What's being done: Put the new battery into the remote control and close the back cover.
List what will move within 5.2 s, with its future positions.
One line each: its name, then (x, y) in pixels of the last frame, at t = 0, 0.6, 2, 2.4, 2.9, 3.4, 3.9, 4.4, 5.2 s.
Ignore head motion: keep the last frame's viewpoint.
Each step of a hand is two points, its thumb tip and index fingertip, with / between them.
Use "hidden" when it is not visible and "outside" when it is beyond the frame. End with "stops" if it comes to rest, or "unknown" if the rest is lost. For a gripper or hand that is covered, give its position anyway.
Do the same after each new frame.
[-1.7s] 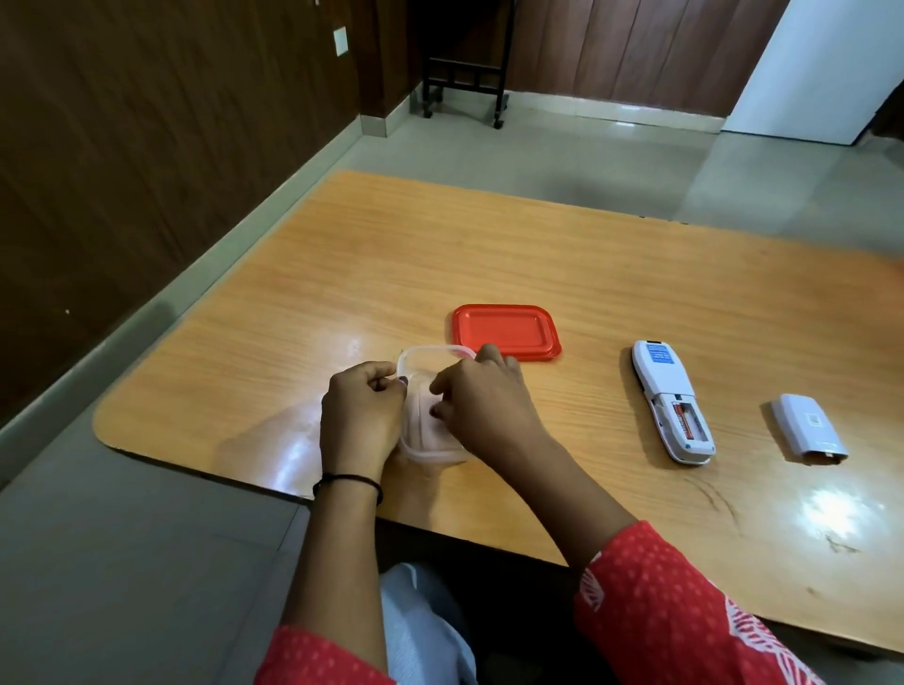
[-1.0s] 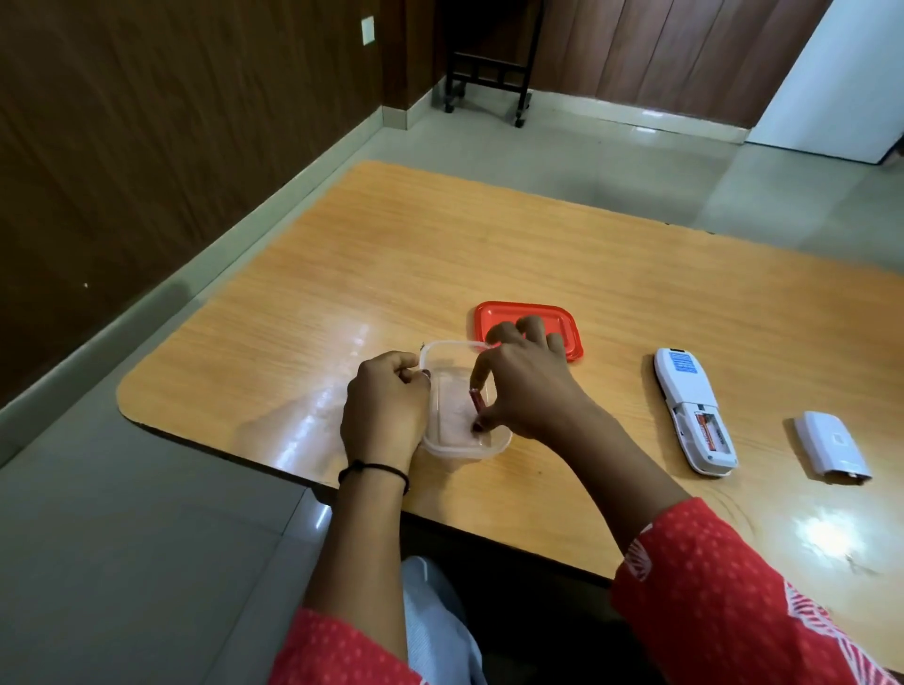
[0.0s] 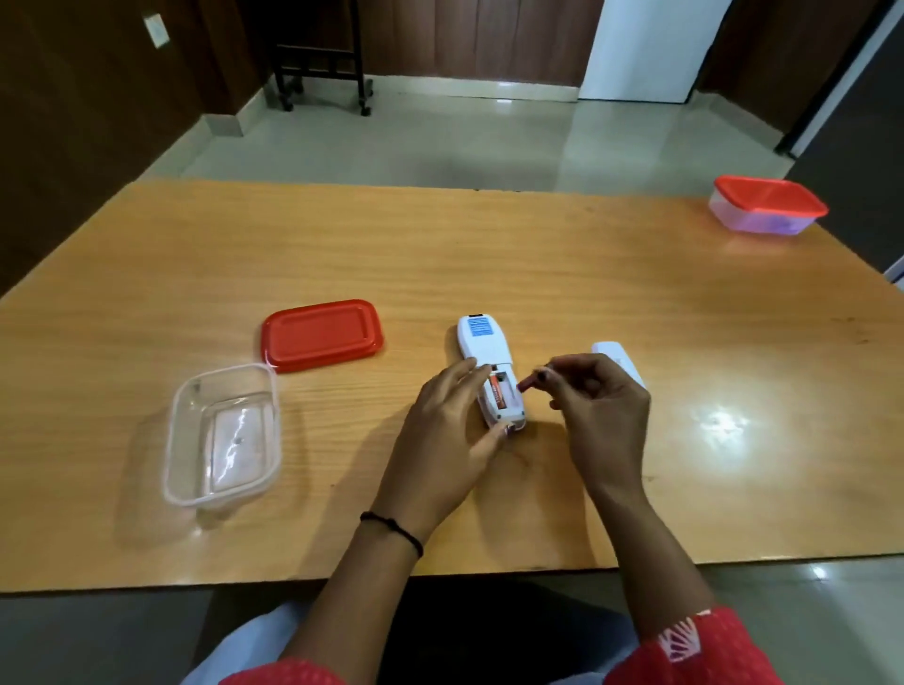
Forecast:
red battery: (528, 381) (505, 391) (506, 388) (518, 386) (475, 395) (478, 404) (484, 397) hidden hidden
white remote control: (490, 370) (490, 370) (490, 370) (494, 364) (457, 365) (464, 372) (459, 367) (444, 360) (454, 358)
white battery cover: (617, 362) (617, 362) (617, 362) (617, 362) (617, 362) (593, 348) (538, 396) (503, 382) (476, 385)
left hand: (506, 420)/(492, 358) (512, 412)/(487, 344) (480, 391)/(465, 323) (454, 361)/(451, 334) (426, 337)/(484, 333) (441, 338)/(494, 337) (433, 343)/(490, 342) (425, 343)/(477, 342) (468, 356)/(473, 328)
right hand: (543, 373)/(550, 367) (509, 396)/(503, 391) (563, 346)/(585, 334) (496, 386)/(512, 367) (539, 351)/(556, 324) (596, 335)/(615, 304) (547, 359)/(558, 345) (493, 403)/(494, 355) (457, 414)/(459, 355)

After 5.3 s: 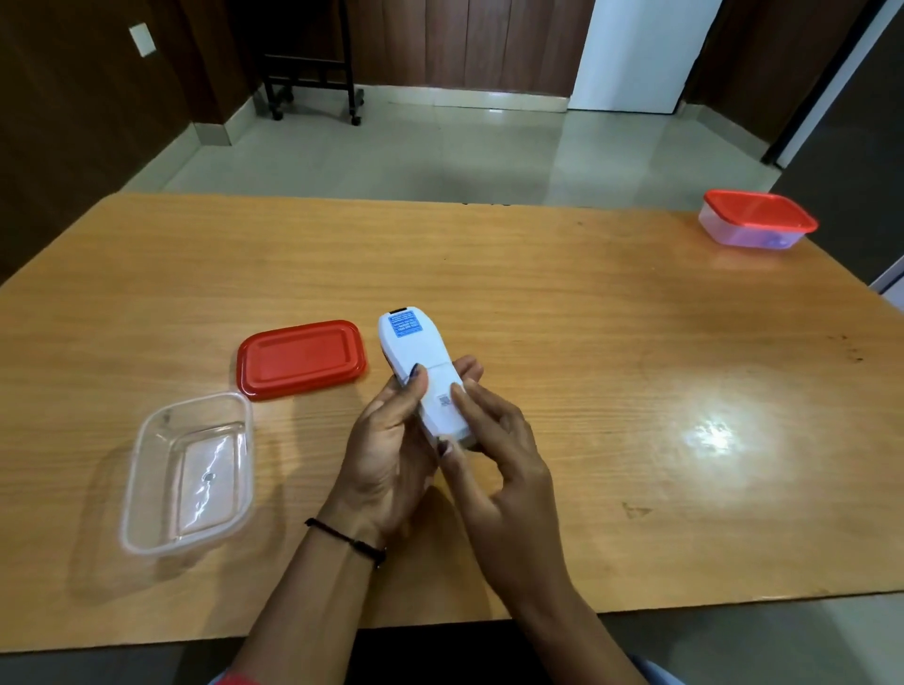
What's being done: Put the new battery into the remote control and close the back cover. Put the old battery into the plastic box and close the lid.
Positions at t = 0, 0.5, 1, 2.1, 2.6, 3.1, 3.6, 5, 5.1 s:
white remote control: (427, 376) (434, 376) (488, 405) (507, 412) stops
white battery cover: (445, 404) (459, 413) (518, 439) hidden hidden hidden hidden hidden hidden
clear plastic box: (189, 475) (189, 475) (189, 475) hidden (179, 474) (206, 460) (279, 446) outside outside
red plastic lid: (301, 359) (301, 359) (301, 359) (301, 359) (274, 359) (318, 356) (325, 420) outside outside
left hand: (433, 372)/(455, 349) (446, 371)/(449, 340) (525, 410)/(484, 369) (228, 395)/(207, 338) (135, 464)/(134, 417) (164, 453)/(160, 396) (266, 416)/(268, 368) outside outside
right hand: (444, 438)/(451, 380) (465, 436)/(464, 404) (529, 429)/(507, 394) (330, 373)/(336, 319) (291, 379)/(315, 353) (365, 364)/(348, 343) (375, 397)/(361, 397) outside outside

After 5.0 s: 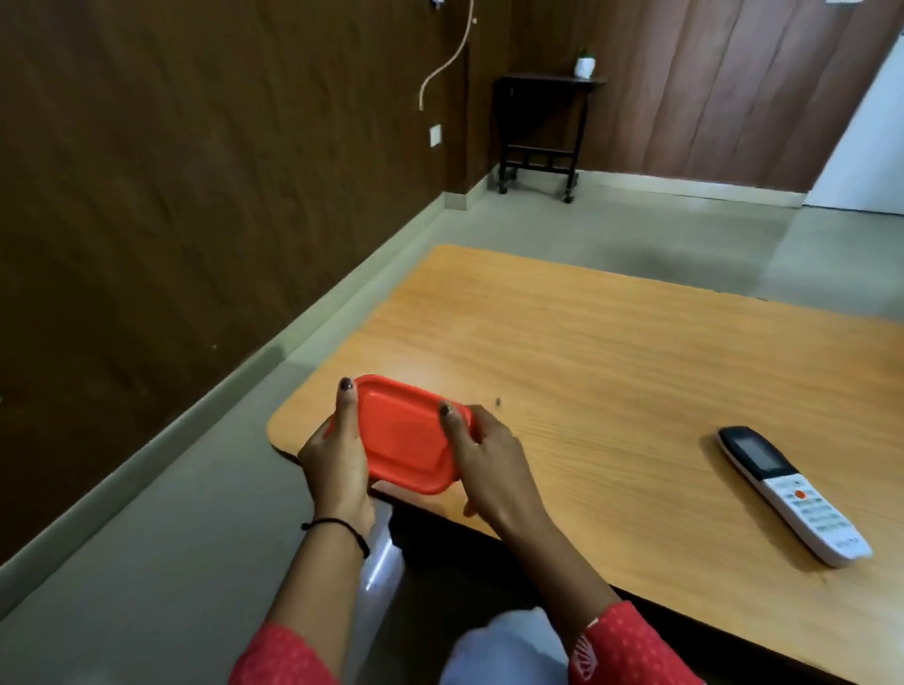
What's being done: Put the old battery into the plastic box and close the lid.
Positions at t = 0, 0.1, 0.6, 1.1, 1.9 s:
white remote control: (792, 493) (792, 493) (792, 493) (792, 493) (780, 411)
clear plastic box: (407, 445) (374, 440) (328, 414) (333, 416) hidden
red plastic lid: (410, 434) (377, 427) (330, 398) (335, 399) hidden
left hand: (352, 377)/(377, 409) (324, 382)/(340, 396) (289, 401)/(288, 388) (495, 407)/(502, 378) (722, 457)/(702, 418)
right hand: (441, 405)/(436, 430) (407, 415)/(412, 430) (368, 390)/(377, 417) (674, 476)/(678, 425) (776, 430)/(790, 428)

